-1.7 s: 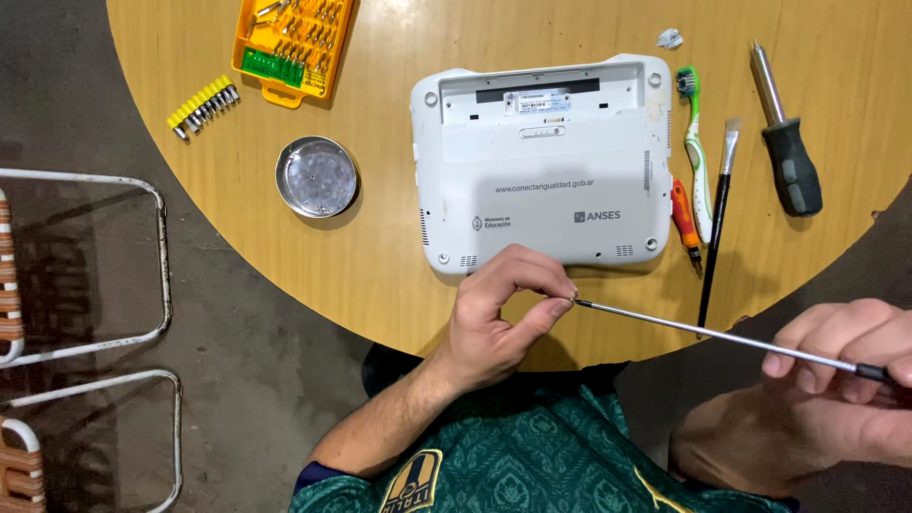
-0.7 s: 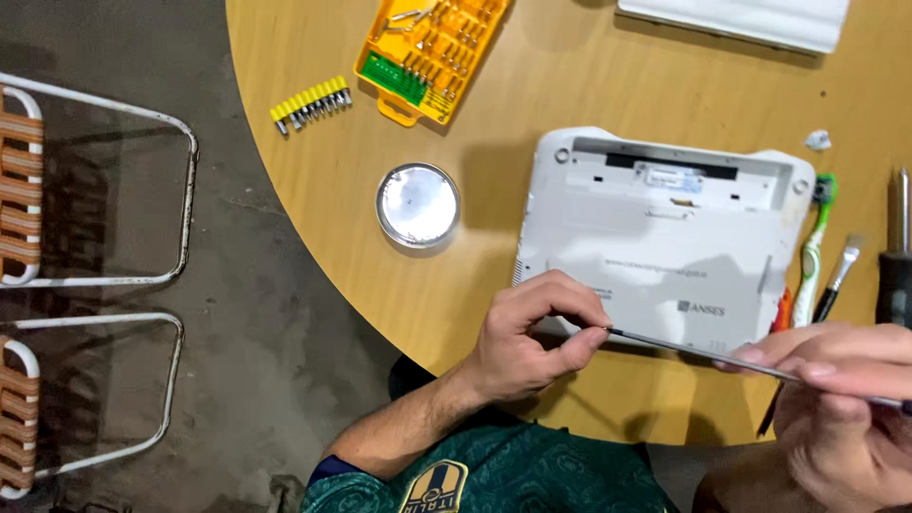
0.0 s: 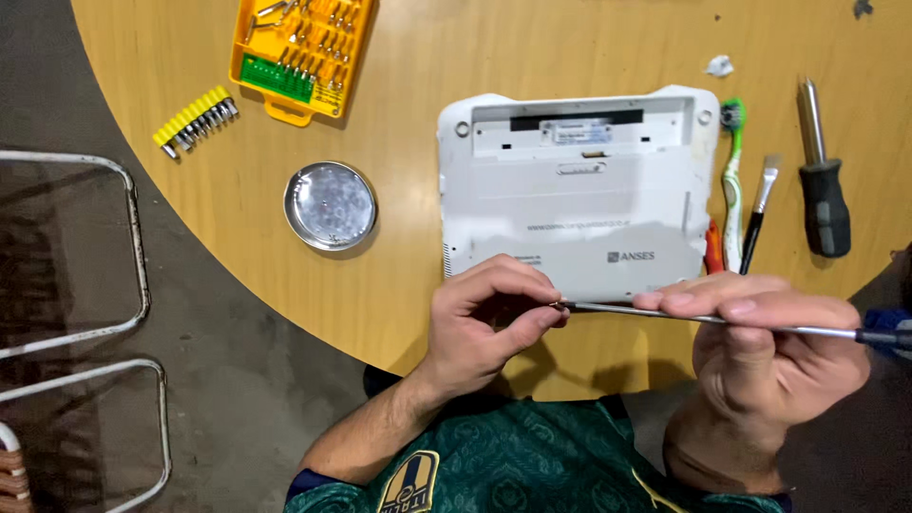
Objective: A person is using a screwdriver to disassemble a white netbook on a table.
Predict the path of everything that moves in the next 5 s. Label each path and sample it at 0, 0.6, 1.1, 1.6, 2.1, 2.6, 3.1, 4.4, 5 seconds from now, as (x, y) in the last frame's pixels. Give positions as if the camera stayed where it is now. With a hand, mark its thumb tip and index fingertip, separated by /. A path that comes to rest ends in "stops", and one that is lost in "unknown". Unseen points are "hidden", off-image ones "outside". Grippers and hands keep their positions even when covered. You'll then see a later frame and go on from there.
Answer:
long red-handled screwdriver: (861, 336) outside (863, 402) (803, 372) (740, 378) (701, 379) (737, 383) (723, 369) outside
tiny screw: (560, 304) (658, 383) (679, 318) (661, 306) (649, 307) hidden hidden hidden (680, 328)
left hand: (560, 315)/(553, 297) (643, 383)/(645, 361) (548, 311)/(536, 292) (541, 305)/(533, 290) (591, 315)/(592, 291) (665, 321)/(658, 317) (673, 328)/(676, 317) (656, 312)/(674, 323) (518, 297)/(515, 280)
right hand: (742, 330)/(741, 310) (856, 439)/(852, 415) (769, 356)/(756, 351) (721, 333)/(719, 326) (661, 321)/(672, 327) (675, 362)/(683, 345) (677, 341)/(703, 342) (713, 385)/(694, 332) (824, 380)/(854, 378)

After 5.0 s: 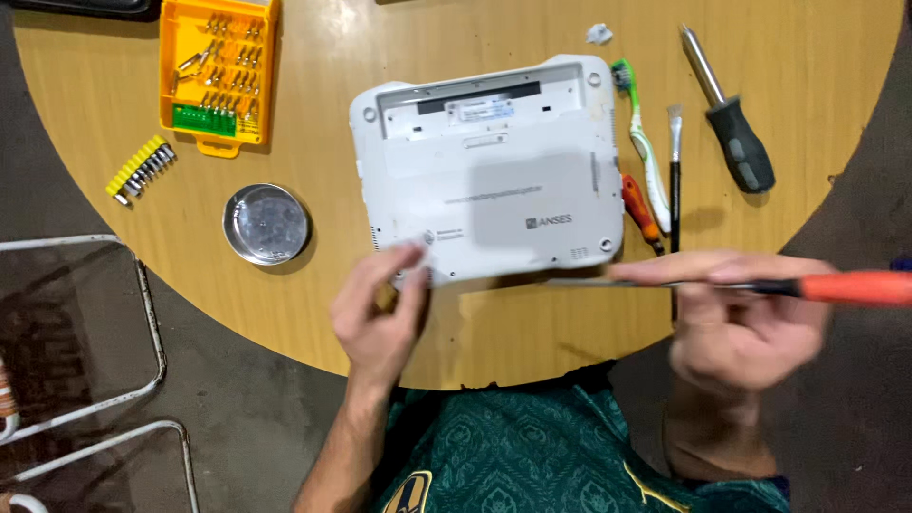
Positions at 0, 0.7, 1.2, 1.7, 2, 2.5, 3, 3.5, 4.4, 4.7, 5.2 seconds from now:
long red-handled screwdriver: (791, 288) (337, 259) (280, 208) (280, 214) (314, 179) (473, 180) (646, 208) (709, 244) (557, 286) (538, 303) (474, 293)
tiny screw: hidden hidden hidden hidden (216, 250) (325, 256) (437, 263) (482, 276) (427, 279) (428, 280) hidden
left hand: (427, 266)/(418, 248) (272, 294)/(272, 287) (204, 274)/(205, 269) (199, 279)/(206, 272) (203, 276)/(204, 269) (319, 257)/(313, 249) (432, 262)/(429, 256) (474, 276)/(470, 268) (401, 304)/(381, 280) (403, 303)/(391, 285) (433, 294)/(446, 291)
right hand: (681, 280)/(713, 275) (263, 294)/(264, 287) (222, 237)/(225, 245) (222, 236)/(225, 248) (254, 224)/(253, 234) (394, 220)/(383, 230) (526, 240)/(499, 242) (568, 267)/(541, 261) (456, 278)/(460, 279) (443, 282)/(446, 280) (448, 297)/(451, 284)

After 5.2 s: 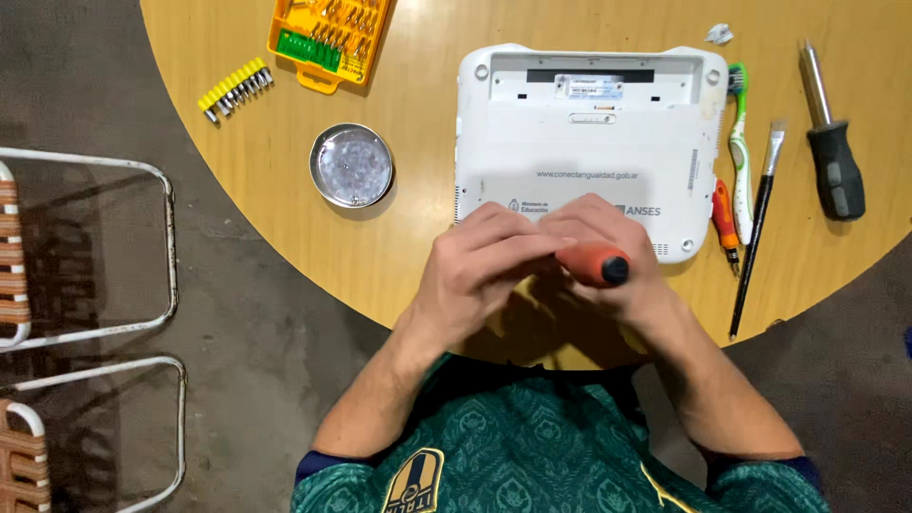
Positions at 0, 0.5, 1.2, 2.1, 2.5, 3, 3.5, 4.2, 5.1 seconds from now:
long red-handled screwdriver: (581, 259) (578, 248) (553, 253) (564, 267) (597, 293) (597, 281) (633, 213) (447, 125) (655, 139)
tiny screw: hidden hidden hidden hidden hidden hidden hidden (321, 149) (454, 220)
left hand: (552, 250)/(567, 248) (556, 254)/(567, 249) (549, 245)/(571, 255) (566, 252)/(580, 253) (564, 257)/(565, 262) (558, 258)/(569, 265) (423, 254)/(411, 246) (345, 223)/(344, 226) (429, 208)/(427, 186)
right hand: (546, 261)/(542, 251) (532, 247)/(551, 252) (530, 258)/(540, 247) (553, 260)/(564, 238) (591, 290)/(582, 267) (564, 273)/(577, 262) (560, 212)/(550, 214) (413, 124)/(408, 132) (621, 147)/(591, 162)

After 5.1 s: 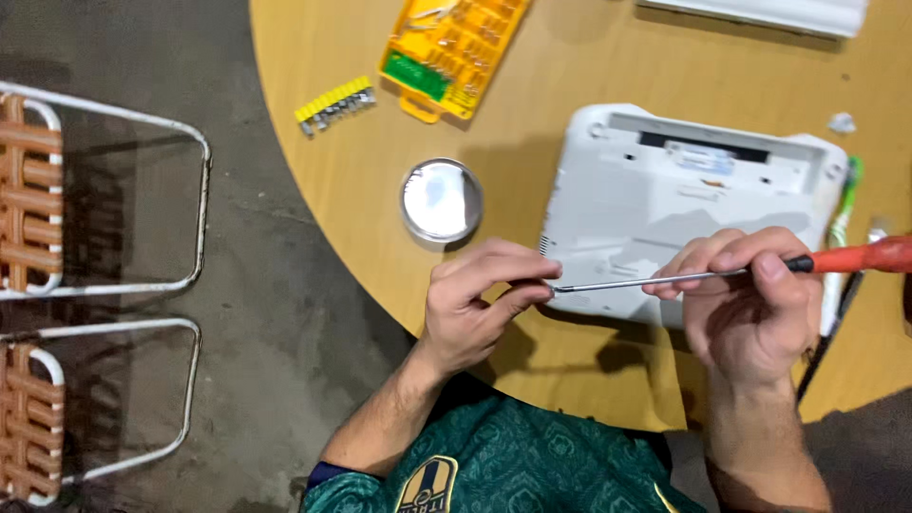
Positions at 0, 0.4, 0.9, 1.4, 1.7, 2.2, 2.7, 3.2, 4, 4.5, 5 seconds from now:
long red-handled screwdriver: (801, 264) outside outside outside outside outside outside (822, 79) (744, 95) (888, 88) (891, 93)
tiny screw: (554, 289) (657, 325) (697, 338) (710, 348) (710, 351) (692, 331) (668, 283) (636, 123) (623, 127) (637, 153) (630, 162)
left hand: (547, 289)/(548, 266) (665, 333)/(659, 323) (708, 348)/(704, 342) (715, 354)/(711, 348) (715, 359)/(709, 352) (673, 326)/(672, 325) (649, 288)/(650, 268) (589, 235)/(587, 221) (590, 227)/(595, 218) (619, 164)/(612, 144) (615, 169)/(617, 155)
right hand: (757, 261)/(719, 267) (872, 316)/(828, 314) outside/(867, 340) outside/(888, 368) outside/(893, 375) (911, 383)/(903, 355) (801, 290)/(782, 278) (694, 95)/(684, 105) (651, 111)/(652, 114) (710, 116)/(707, 117) (717, 126)/(714, 122)

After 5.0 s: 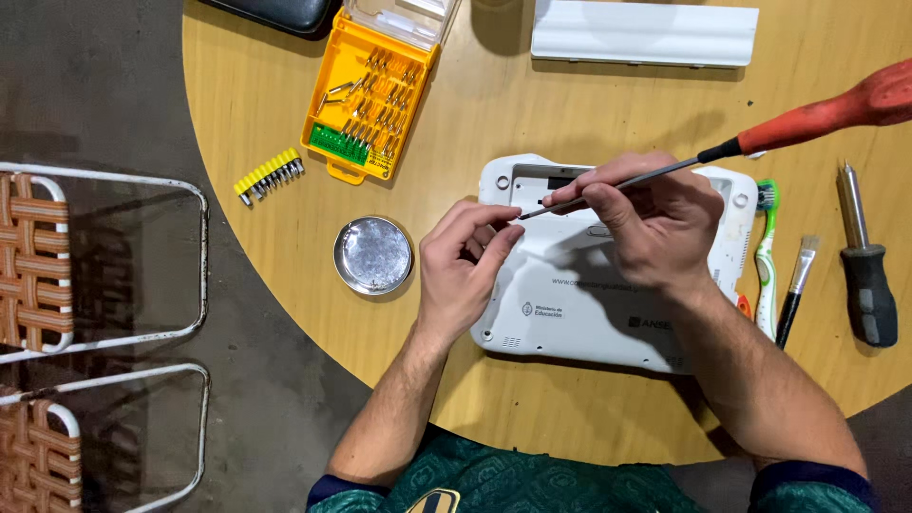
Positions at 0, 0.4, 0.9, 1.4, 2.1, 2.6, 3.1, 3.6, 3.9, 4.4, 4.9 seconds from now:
long red-handled screwdriver: (727, 148) (726, 148) (752, 159) (750, 164) (753, 160) (671, 142) (658, 139) (630, 157) (608, 164) (559, 129) (523, 134)
tiny screw: (520, 218) (519, 221) (513, 217) (512, 218) (514, 217) (517, 188) (515, 189) (517, 189) hidden hidden hidden
left hand: (514, 222)/(514, 209) (511, 220)/(515, 212) (504, 221)/(509, 215) (504, 219)/(509, 215) (506, 224)/(509, 206) (478, 222)/(483, 210) (480, 222)/(485, 211) (483, 222)/(488, 210) (511, 195)/(499, 165) (539, 163)/(564, 163) (535, 173)/(551, 174)
right hand: (584, 184)/(584, 179) (580, 188)/(580, 183) (601, 191)/(600, 185) (602, 194)/(601, 189) (601, 192)/(599, 184) (565, 164)/(569, 160) (556, 163)/(557, 161) (540, 173)/(544, 172) (532, 177)/(531, 177) (525, 179)/(531, 189) (514, 188)/(536, 156)

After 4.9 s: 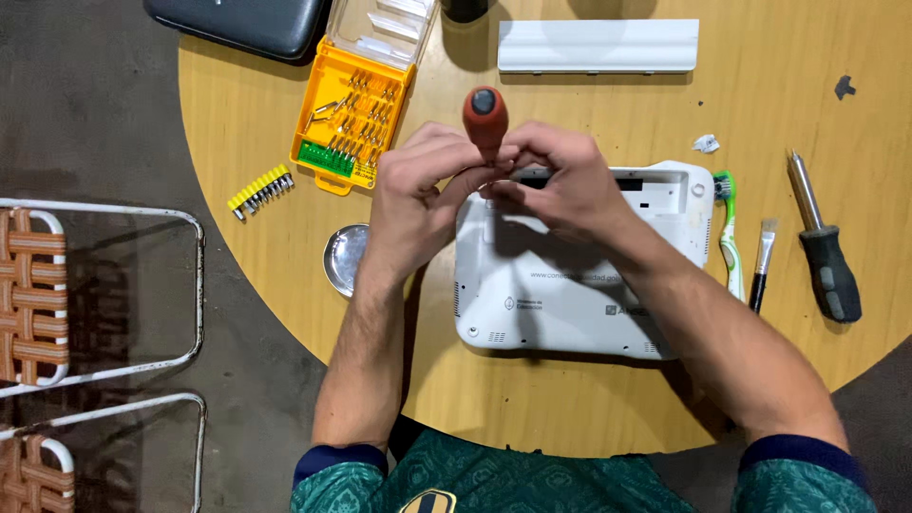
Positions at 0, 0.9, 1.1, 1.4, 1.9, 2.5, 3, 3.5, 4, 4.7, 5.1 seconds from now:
long red-handled screwdriver: (487, 131) (496, 138) (498, 141) (502, 144) hidden hidden hidden (526, 159) (444, 207) (431, 224) (433, 224)
left hand: (499, 164)/(511, 163) (510, 172)/(512, 152) (488, 170)/(507, 142) (498, 183)/(507, 153) (499, 161)/(524, 181) (519, 158)/(520, 134) (471, 104)/(513, 110) (448, 205)/(464, 187) (257, 276)/(273, 262) (293, 298)/(291, 291) (292, 299)/(293, 292)
right hand: (485, 184)/(503, 153) (505, 175)/(494, 145) (487, 192)/(475, 162) (491, 170)/(510, 140) (491, 182)/(521, 164) (520, 139)/(519, 117) (521, 148)/(529, 104) (549, 139)/(634, 50) (400, 217)/(398, 229) (404, 233)/(399, 238) (406, 232)/(402, 238)

